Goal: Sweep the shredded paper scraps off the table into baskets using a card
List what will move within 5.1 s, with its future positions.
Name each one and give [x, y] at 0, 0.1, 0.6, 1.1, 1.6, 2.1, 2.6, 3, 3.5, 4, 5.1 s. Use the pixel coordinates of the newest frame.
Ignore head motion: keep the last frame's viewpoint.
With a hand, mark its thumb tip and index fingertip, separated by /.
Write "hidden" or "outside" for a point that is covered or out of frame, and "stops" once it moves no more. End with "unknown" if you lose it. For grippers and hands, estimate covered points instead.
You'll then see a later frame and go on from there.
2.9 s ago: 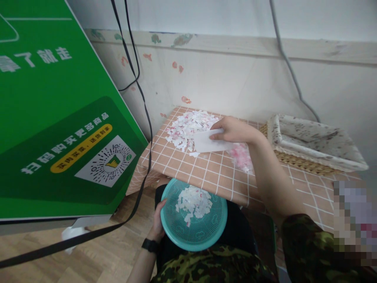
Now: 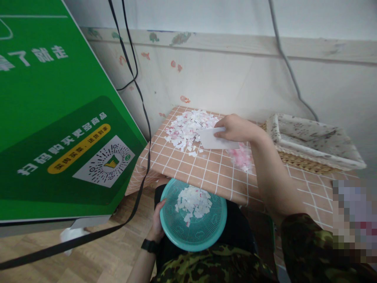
white card: [214, 138] [213, 139] [204, 143] [205, 140] [202, 141] [201, 140] [198, 142] [201, 144] [208, 169] [207, 162] [192, 158]
teal plastic basket: [193, 213] [193, 213] [194, 213] [193, 213] [194, 213] [194, 213] [194, 213] [193, 213] [192, 213] [191, 213] [179, 211]
left hand: [166, 200]/[171, 201] [167, 200]/[171, 201] [167, 200]/[170, 201] [167, 201]/[170, 202] [167, 200]/[171, 201] [167, 200]/[171, 201] [166, 201]/[170, 201] [166, 201]/[170, 201] [166, 202]/[170, 202] [166, 201]/[168, 200] [150, 193]/[154, 190]
right hand: [217, 134]/[218, 137] [217, 134]/[218, 136] [210, 139]/[210, 139] [210, 136]/[211, 138] [208, 139]/[208, 140] [207, 137]/[207, 138] [203, 139]/[203, 141] [206, 141]/[207, 144] [215, 166]/[213, 170] [212, 160]/[212, 163] [200, 163]/[197, 159]

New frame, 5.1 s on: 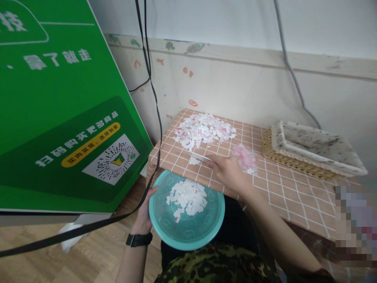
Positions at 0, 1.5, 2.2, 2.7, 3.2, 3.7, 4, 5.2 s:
white card: [202, 157] [213, 173] [208, 139] [210, 141] [212, 142] [189, 160] [199, 155] [223, 146]
teal plastic basket: [187, 208] [188, 208] [197, 210] stops
left hand: [160, 189]/[164, 187] [160, 189]/[165, 188] [171, 196]/[174, 196] stops
right hand: [210, 162]/[206, 159] [217, 179]/[209, 171] [216, 139]/[213, 140] [218, 138]/[216, 139] [219, 141]/[216, 141] [197, 171]/[192, 162] [207, 170]/[200, 160] [231, 145]/[227, 146]

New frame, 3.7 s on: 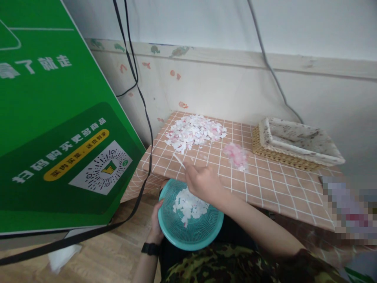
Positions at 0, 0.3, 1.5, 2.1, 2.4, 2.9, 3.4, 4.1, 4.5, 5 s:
white card: [181, 163] [191, 157] [214, 146] [215, 148] [216, 150] [217, 153] [210, 155] [202, 144] [196, 143] [199, 141]
right hand: [189, 174]/[183, 165] [199, 172]/[192, 162] [221, 145]/[218, 146] [221, 147]/[219, 148] [223, 148]/[221, 151] [222, 150]/[222, 153] [219, 156]/[217, 158] [209, 146]/[206, 144] [204, 143]/[200, 144] [206, 140]/[205, 144]

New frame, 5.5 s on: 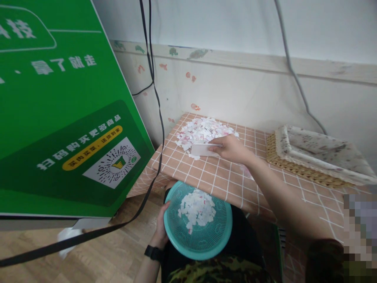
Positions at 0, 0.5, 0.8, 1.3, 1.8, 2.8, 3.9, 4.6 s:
white card: [203, 150] [205, 148] [208, 153] [213, 152] [212, 159] [239, 172] [227, 168] [227, 177]
right hand: [210, 148]/[210, 152] [213, 147]/[213, 150] [214, 150]/[211, 152] [220, 151]/[219, 153] [220, 159]/[217, 161] [247, 170]/[244, 171] [237, 171]/[233, 170] [239, 181]/[234, 179]

